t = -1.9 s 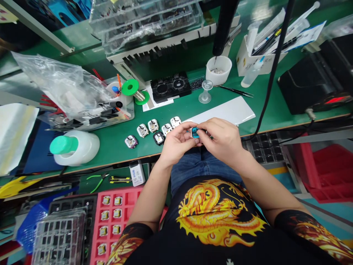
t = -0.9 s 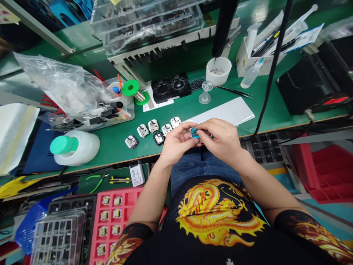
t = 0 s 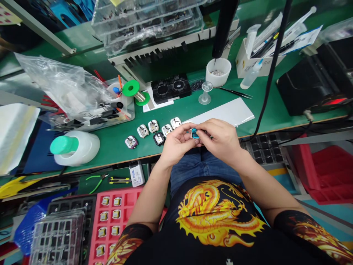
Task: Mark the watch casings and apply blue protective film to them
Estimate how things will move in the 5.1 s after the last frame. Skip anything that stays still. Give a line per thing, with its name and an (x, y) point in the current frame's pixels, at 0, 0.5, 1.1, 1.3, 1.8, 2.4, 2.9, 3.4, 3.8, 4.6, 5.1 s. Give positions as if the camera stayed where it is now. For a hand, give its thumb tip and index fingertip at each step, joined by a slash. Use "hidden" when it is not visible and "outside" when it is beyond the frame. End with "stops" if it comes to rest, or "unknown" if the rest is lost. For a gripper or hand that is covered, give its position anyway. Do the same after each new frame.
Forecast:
right hand: (199, 129)/(194, 129) (201, 131)/(195, 130) (201, 129)/(197, 130) (200, 128)/(198, 130) (200, 128)/(198, 130) (201, 127)/(198, 127) (204, 133)/(199, 127) (204, 135)/(199, 128) (206, 136)/(201, 129) (207, 136)/(202, 132) (207, 137)/(202, 137)

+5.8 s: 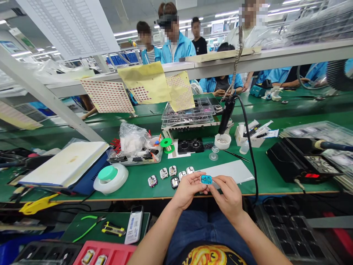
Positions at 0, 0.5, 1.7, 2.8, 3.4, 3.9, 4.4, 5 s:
black metal tweezers: (238, 156) (238, 156) (233, 153) (229, 184) (225, 183) (224, 183) (223, 184) (223, 189)
right hand: (212, 185)/(211, 180) (210, 189)/(210, 182) (230, 157)/(229, 153) (222, 182)/(219, 177) (216, 179)/(213, 179) (217, 180)/(213, 179) (215, 182)/(211, 181) (215, 189)/(211, 186)

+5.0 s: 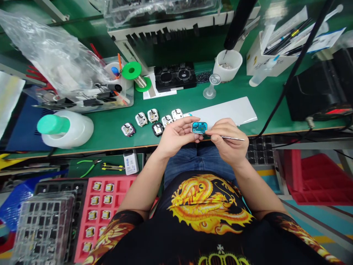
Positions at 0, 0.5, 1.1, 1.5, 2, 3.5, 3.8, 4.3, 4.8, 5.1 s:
black metal tweezers: (222, 136) (224, 134) (226, 137) (229, 136) (234, 134) (228, 147) (227, 147) (225, 145) stops
right hand: (210, 136)/(206, 133) (212, 134)/(208, 131) (212, 137)/(208, 135) (214, 135)/(211, 134) (219, 135)/(215, 134) (217, 142)/(217, 140) (216, 141)/(216, 139) (216, 140)/(214, 136) stops

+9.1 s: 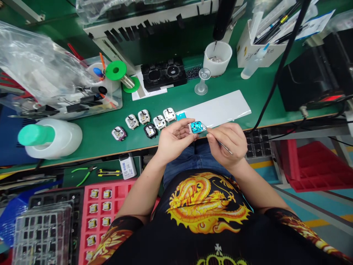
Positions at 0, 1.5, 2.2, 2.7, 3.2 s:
black metal tweezers: (217, 139) (216, 142) (211, 147) (215, 142) (212, 147)
right hand: (209, 134)/(205, 131) (208, 136)/(205, 133) (200, 139)/(196, 134) (206, 136)/(202, 133) (200, 141)/(196, 138)

